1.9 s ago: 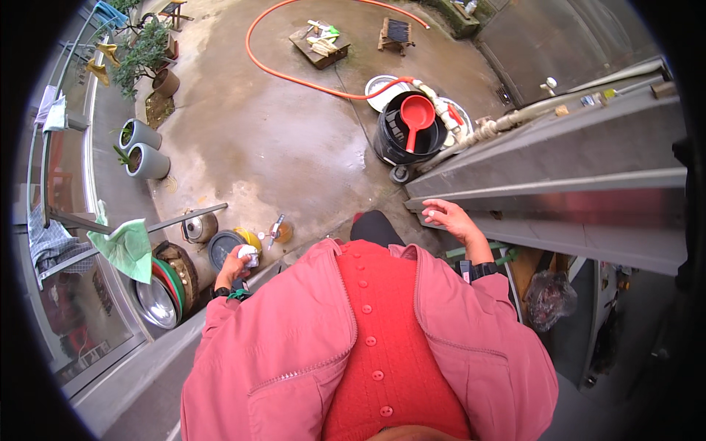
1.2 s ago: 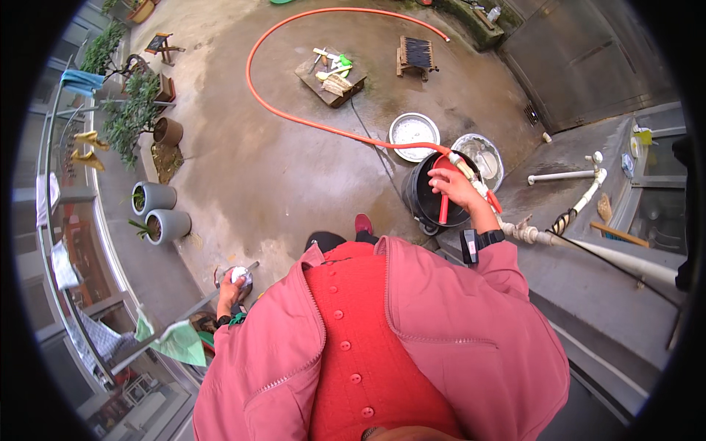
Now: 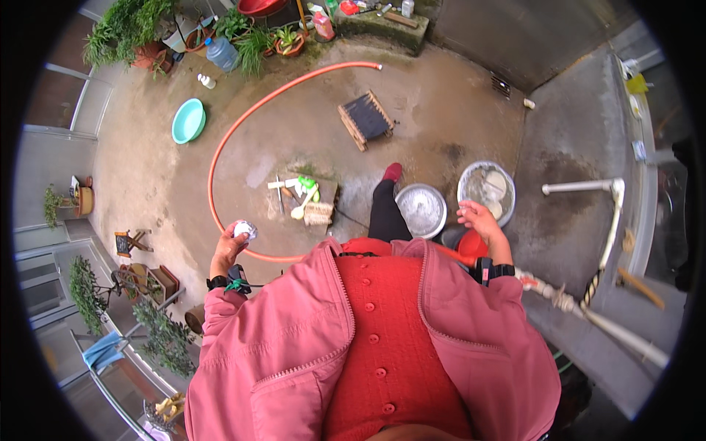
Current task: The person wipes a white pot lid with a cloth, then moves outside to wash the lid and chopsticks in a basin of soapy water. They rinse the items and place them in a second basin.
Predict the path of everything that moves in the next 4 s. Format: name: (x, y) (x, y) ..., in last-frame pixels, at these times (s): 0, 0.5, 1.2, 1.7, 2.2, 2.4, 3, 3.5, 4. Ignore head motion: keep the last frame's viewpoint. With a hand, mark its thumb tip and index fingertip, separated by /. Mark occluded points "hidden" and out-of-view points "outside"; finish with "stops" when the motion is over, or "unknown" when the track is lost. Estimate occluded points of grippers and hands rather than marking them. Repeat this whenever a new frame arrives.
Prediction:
white cloth: (245, 230) (283, 123) (329, 35) (368, 27) (429, 33) (472, 50) (549, 159) (486, 155) (476, 148)
wooden folding stool with dark woven seat: (366, 118) (366, 118) (366, 118) (366, 118) (366, 118) (366, 118) (366, 118) (396, 110) (383, 99)
left hand: (247, 236)/(243, 222) (286, 125)/(285, 116) (327, 38)/(335, 33) (363, 29)/(374, 28) (423, 31)/(437, 35) (469, 47)/(477, 52) (550, 153)/(550, 166) (489, 153)/(486, 158) (478, 146)/(476, 151)
right hand: (463, 210)/(459, 204) (488, 116)/(485, 114) (472, 167)/(471, 168) (464, 187)/(464, 185) (457, 198)/(458, 197) (457, 209)/(459, 208) (458, 172)/(457, 176) (434, 130)/(434, 130) (414, 116)/(414, 118)

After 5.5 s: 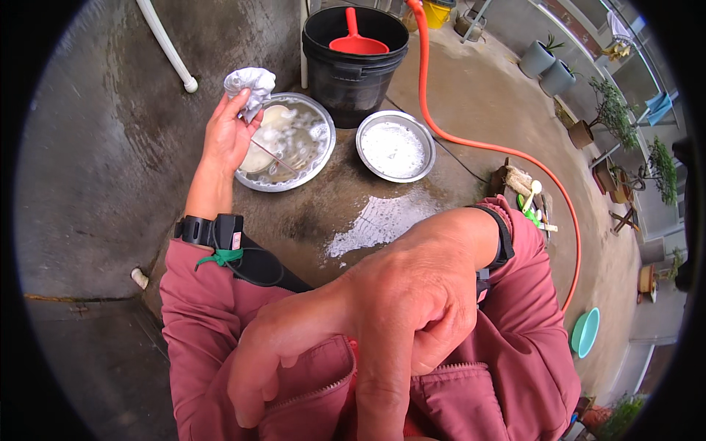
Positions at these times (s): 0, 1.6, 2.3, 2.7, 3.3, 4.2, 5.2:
white cloth: (250, 88) (397, 14) (375, 168) (410, 150) (440, 136) (433, 144) (423, 147)
small metal basin of soapy water: (395, 147) (395, 147) (395, 147) (395, 147) (387, 149) (388, 152) (364, 177)
left hand: (241, 91)/(244, 83) outside (368, 162)/(369, 163) (366, 161)/(365, 163) (369, 174)/(364, 175) (370, 176)/(370, 176) (339, 201)/(338, 198)
right hand: (406, 399)/outside (357, 154)/(349, 154) (387, 162)/(380, 162) (416, 144)/(414, 146) (451, 135)/(444, 136) (446, 142)/(437, 143) (432, 144)/(425, 146)

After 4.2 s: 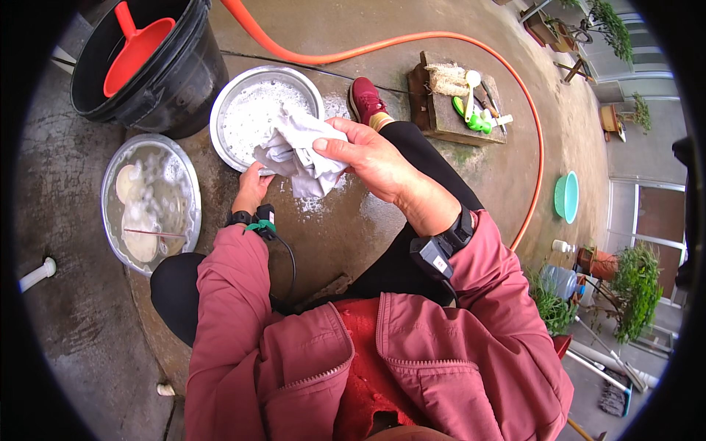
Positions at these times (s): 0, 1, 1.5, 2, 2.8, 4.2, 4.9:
white cloth: (300, 152) (287, 166) (259, 195) (243, 195) (235, 232) (244, 231) (231, 223)
small metal basin of soapy water: (266, 119) (257, 162) (262, 176) (264, 182) stops
left hand: (261, 162)/(261, 159) (246, 208)/(245, 203) (249, 217)/(250, 215) (217, 203)/(211, 188) (227, 230)/(230, 208) (232, 227)/(233, 206) (216, 242)/(214, 209)
right hand: (318, 141)/(308, 138) (298, 158)/(291, 155) (271, 192)/(257, 180) (259, 206)/(236, 197) (242, 242)/(227, 211) (246, 236)/(233, 207) (243, 238)/(237, 198)

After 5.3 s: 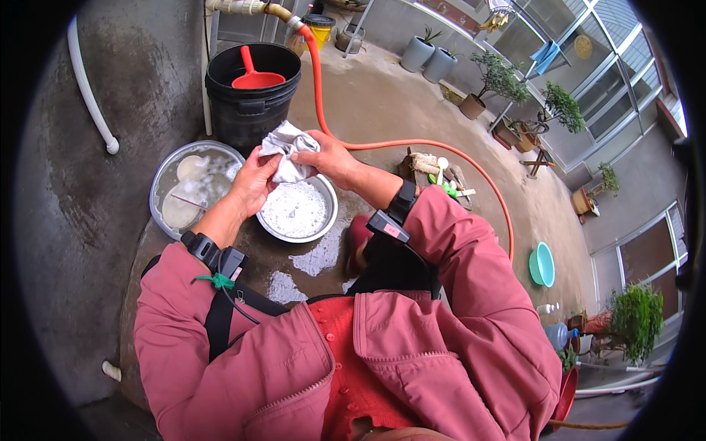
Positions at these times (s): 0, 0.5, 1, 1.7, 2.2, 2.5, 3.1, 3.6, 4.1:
white cloth: (289, 150) (256, 178) (275, 171) (270, 189) (271, 185) (278, 187) (277, 175) (283, 162) (301, 195)
left hand: (279, 154)/(276, 147) (258, 176)/(266, 175) (274, 175)/(273, 158) (267, 182)/(270, 175) (263, 192)/(273, 182) (263, 195)/(275, 186) (267, 172)/(269, 164) (252, 164)/(255, 156) (229, 158)/(235, 152)
right hand: (294, 157)/(295, 141) (269, 184)/(263, 169) (287, 162)/(278, 167) (280, 183)/(274, 179) (282, 179)/(270, 171) (286, 180)/(276, 176) (288, 168)/(283, 162) (298, 154)/(292, 150) (312, 186)/(304, 175)

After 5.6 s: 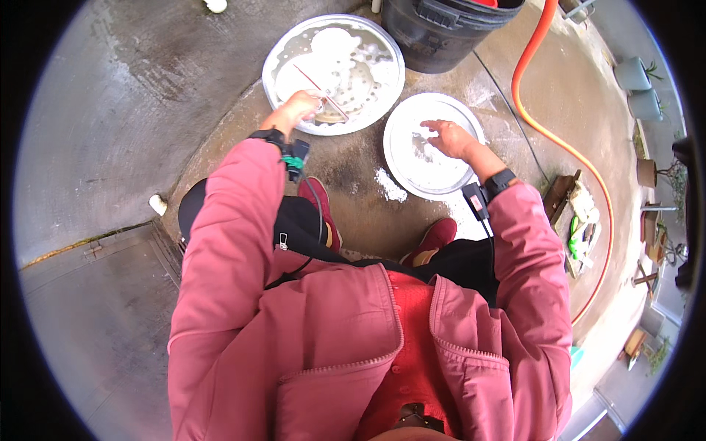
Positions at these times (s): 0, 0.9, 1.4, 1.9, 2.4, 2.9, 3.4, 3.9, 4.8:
pair of brown chopsticks: (320, 90) (320, 90) (320, 90) (356, 67) (346, 66) (351, 68) (407, 115) (397, 118) (412, 125)
left hand: (321, 103)/(325, 98) (341, 93)/(344, 102) (351, 96)/(353, 100) (350, 92)/(351, 66) (335, 76)/(331, 75) (339, 62)/(345, 67) (402, 98)/(403, 97) (392, 95)/(392, 94) (367, 118)/(369, 116)
right hand: (431, 140)/(422, 123) (424, 154)/(415, 140) (425, 150)/(418, 137) (434, 158)/(427, 145) (435, 157)/(430, 143) (423, 148)/(418, 134) (421, 135)/(409, 129) (422, 138)/(417, 146) (417, 160)/(418, 167)

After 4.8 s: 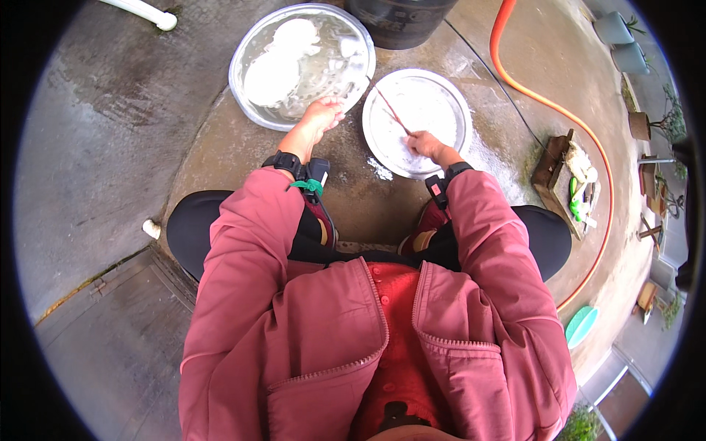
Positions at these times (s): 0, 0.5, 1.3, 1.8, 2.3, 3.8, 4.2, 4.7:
white cloth: hidden hidden (410, 101) (407, 102) (362, 87) (333, 75) (385, 78) (396, 87)
pair of brown chopsticks: (389, 107) (412, 101) (463, 80) (425, 92) (384, 121) (400, 151) (413, 145) (413, 124)
left hand: (343, 106)/(345, 104) (357, 121)/(360, 118) (401, 106)/(407, 93) (396, 82)/(412, 80) (340, 74)/(355, 72) (331, 61)/(340, 61) (369, 68)/(381, 64) (390, 68)/(400, 63)
right hand: (402, 140)/(405, 147) (409, 137)/(408, 141) (451, 100)/(442, 105) (416, 116)/(414, 115) (395, 141)/(397, 146) (410, 158)/(409, 172) (422, 139)/(418, 157) (414, 147)/(420, 135)

